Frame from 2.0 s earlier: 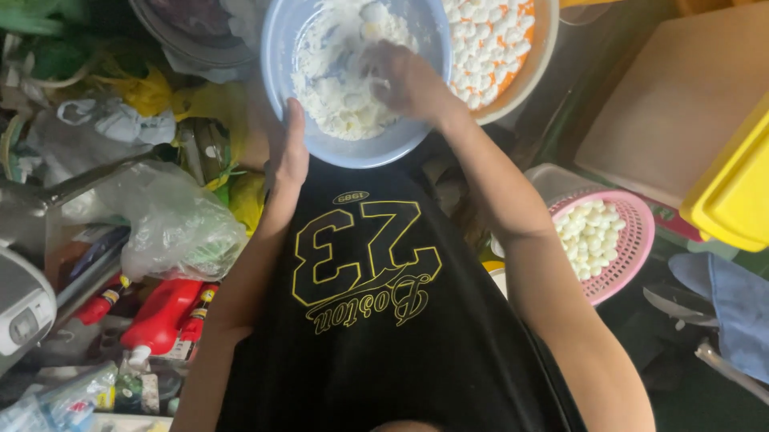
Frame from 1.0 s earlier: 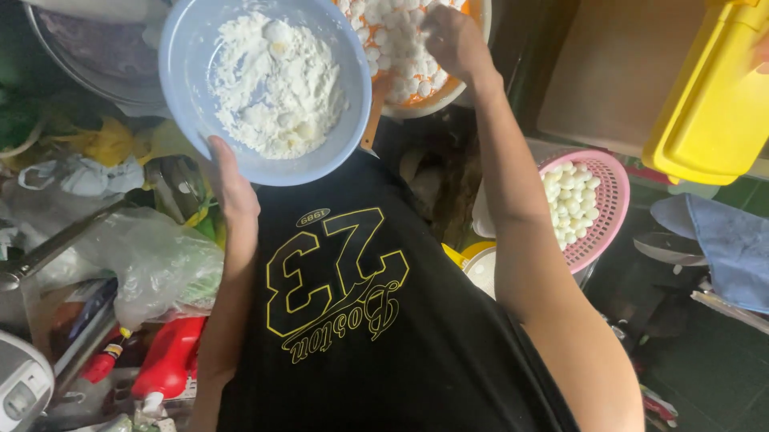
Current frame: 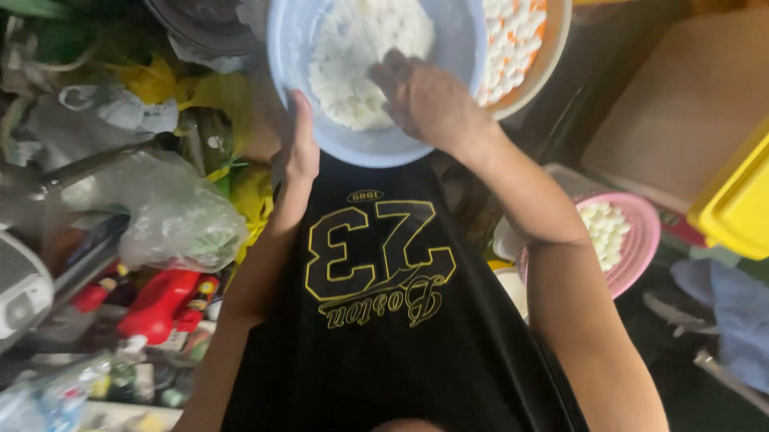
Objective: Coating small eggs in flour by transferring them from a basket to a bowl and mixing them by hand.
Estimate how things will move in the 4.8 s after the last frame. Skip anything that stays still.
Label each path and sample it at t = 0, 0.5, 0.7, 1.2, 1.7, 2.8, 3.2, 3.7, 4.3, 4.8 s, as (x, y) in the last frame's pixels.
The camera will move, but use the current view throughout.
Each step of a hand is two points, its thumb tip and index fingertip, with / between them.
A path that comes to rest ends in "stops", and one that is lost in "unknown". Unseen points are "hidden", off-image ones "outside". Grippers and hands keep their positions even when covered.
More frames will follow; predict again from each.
light blue plastic bowl of flour: (376, 60) (366, 59) (375, 64) (370, 67) (360, 60) (264, 51) (266, 57) (283, 47) (327, 50) (340, 50)
left hand: (288, 101)/(290, 80) (288, 99)/(289, 72) (296, 100)/(291, 70) (294, 102)/(290, 70) (288, 102)/(283, 85) (211, 130)/(200, 106) (212, 133)/(196, 113) (224, 117)/(212, 97) (260, 103)/(256, 81) (273, 97)/(257, 66)
right hand: (387, 101)/(375, 71) (409, 73)/(374, 55) (409, 90)/(358, 83) (398, 77)/(381, 52) (377, 94)/(354, 81) (454, 23)/(438, 18) (442, 25)/(429, 1) (443, 53)/(428, 41) (371, 97)/(355, 68) (360, 105)/(339, 75)

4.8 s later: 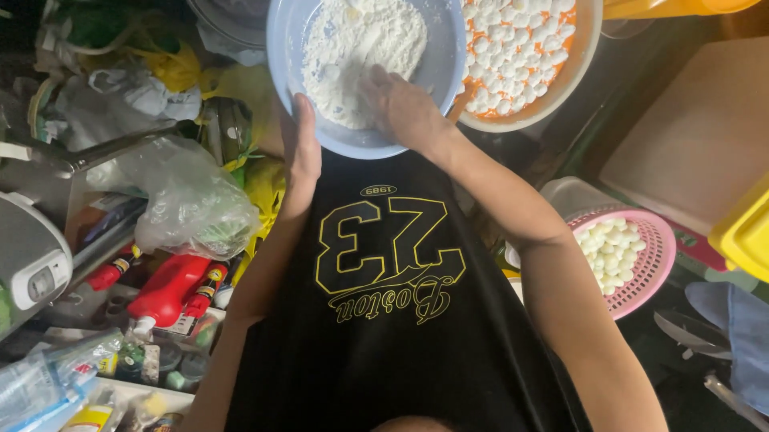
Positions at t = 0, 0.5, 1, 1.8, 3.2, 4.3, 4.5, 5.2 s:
light blue plastic bowl of flour: (367, 55) (367, 55) (371, 56) (365, 56) (399, 65) (393, 64) stops
left hand: (298, 98)/(284, 66) (299, 98)/(285, 68) (301, 97)/(286, 69) (299, 99)/(299, 80) (332, 98)/(315, 81) (327, 99)/(318, 86) (327, 101)/(318, 80) (325, 101)/(312, 75)
right hand: (380, 109)/(362, 79) (385, 53)/(383, 55) (390, 58)/(381, 22) (362, 72)/(351, 59) (381, 115)/(375, 80) (402, 80)/(396, 60) (410, 66)/(400, 45) (413, 59)/(408, 38)

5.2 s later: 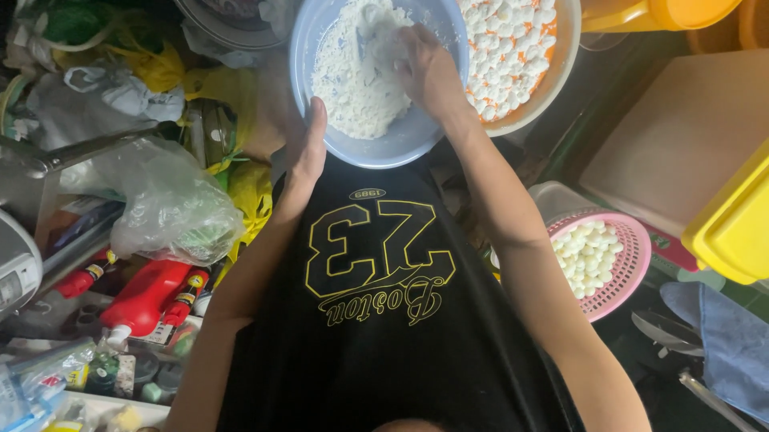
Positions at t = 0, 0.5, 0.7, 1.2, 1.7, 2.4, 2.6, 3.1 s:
left hand: (316, 100)/(302, 74) (313, 100)/(305, 77) (315, 101)/(308, 76) (313, 100)/(305, 71) (305, 102)/(296, 87) (312, 90)/(293, 82) (310, 98)/(294, 90) (313, 97)/(306, 85)
right hand: (402, 62)/(397, 41) (411, 63)/(402, 58) (388, 63)/(388, 41) (376, 84)/(380, 75) (379, 105)/(361, 81) (377, 109)/(374, 101) (370, 104)/(371, 93) (375, 103)/(376, 103)

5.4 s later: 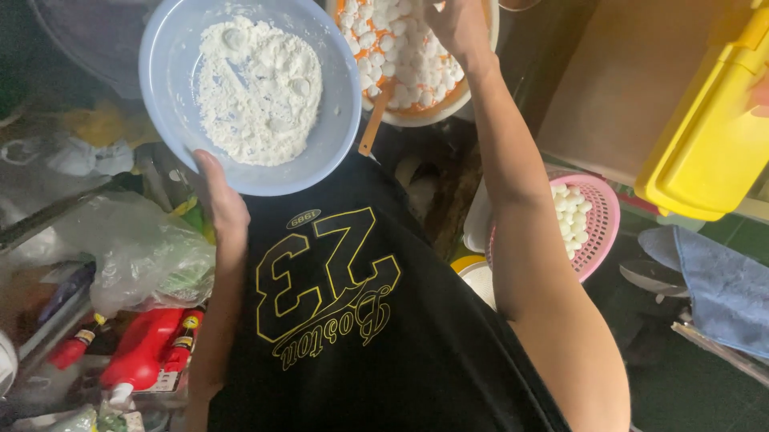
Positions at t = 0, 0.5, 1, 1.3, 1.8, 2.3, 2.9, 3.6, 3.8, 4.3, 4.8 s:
light blue plastic bowl of flour: (250, 90) (219, 98) (230, 99) (267, 90) (274, 91) (268, 83) (269, 83) (238, 79) (234, 76) (208, 64) (336, 104)
left hand: (196, 157)/(184, 144) (174, 158)/(166, 157) (176, 154)/(181, 150) (209, 145)/(200, 124) (210, 143)/(204, 124) (206, 141)/(213, 127) (204, 139)/(204, 114) (173, 141)/(171, 127) (171, 137)/(184, 147) (114, 146)/(140, 109) (246, 104)/(250, 83)

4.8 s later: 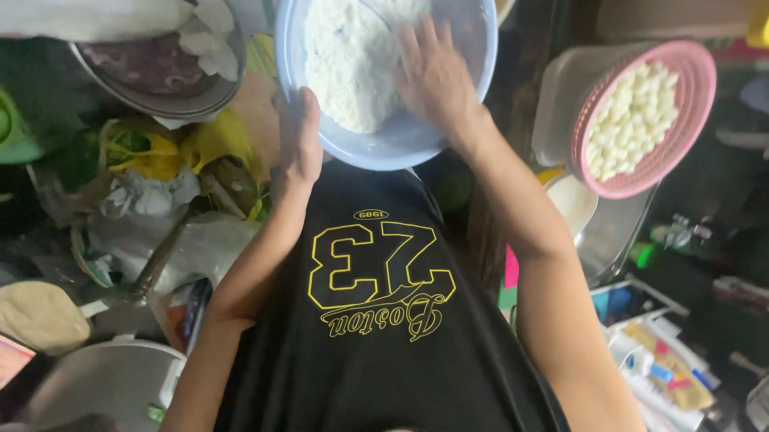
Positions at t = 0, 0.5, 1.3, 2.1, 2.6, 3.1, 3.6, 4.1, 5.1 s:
light blue plastic bowl of flour: (386, 58) (507, 151) (561, 237) (567, 205) (586, 248) (603, 322) (572, 305) (567, 293) (589, 292)
white strainer nested in a yellow-handled dipper: (570, 206) (570, 206) (570, 206) (570, 206) (570, 206) (570, 206) (570, 206) (570, 206) (584, 179)
left hand: (307, 91)/(293, 69) (421, 144)/(410, 108) (490, 226)/(472, 190) (495, 183)/(483, 172) (521, 214)/(518, 187) (571, 291)/(563, 266) (565, 280)/(550, 264) (531, 225)/(556, 193) (562, 174)/(566, 159)
right hand: (402, 69)/(401, 25) (464, 119)/(474, 96) (483, 220)/(480, 213) (509, 188)/(504, 179) (488, 220)/(488, 211) (559, 305)/(553, 286) (533, 307)/(537, 284) (544, 298)/(546, 299) (566, 305)/(565, 297)

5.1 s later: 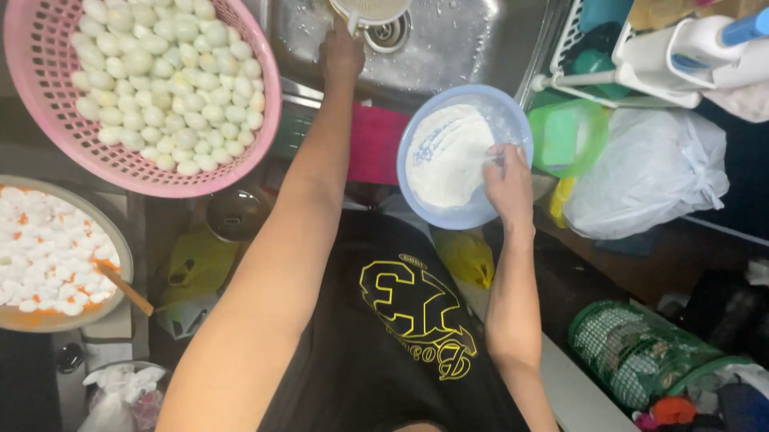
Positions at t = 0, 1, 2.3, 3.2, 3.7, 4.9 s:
light blue plastic bowl of flour: (465, 156) (460, 158) (445, 153) (426, 158) stops
pink basket of peeled small eggs: (144, 72) (144, 72) (144, 72) (198, 82) (195, 81) (172, 95)
left hand: (359, 36)/(341, 23) (385, 200)/(366, 176) (398, 152)/(364, 118) (29, 142)/(40, 117) outside (21, 145)/(1, 127)
right hand: (493, 168)/(489, 155) (478, 164)/(483, 137) (487, 141)/(473, 142) (258, 61)/(243, 46) (264, 67)/(262, 35) (366, 53)/(372, 14)

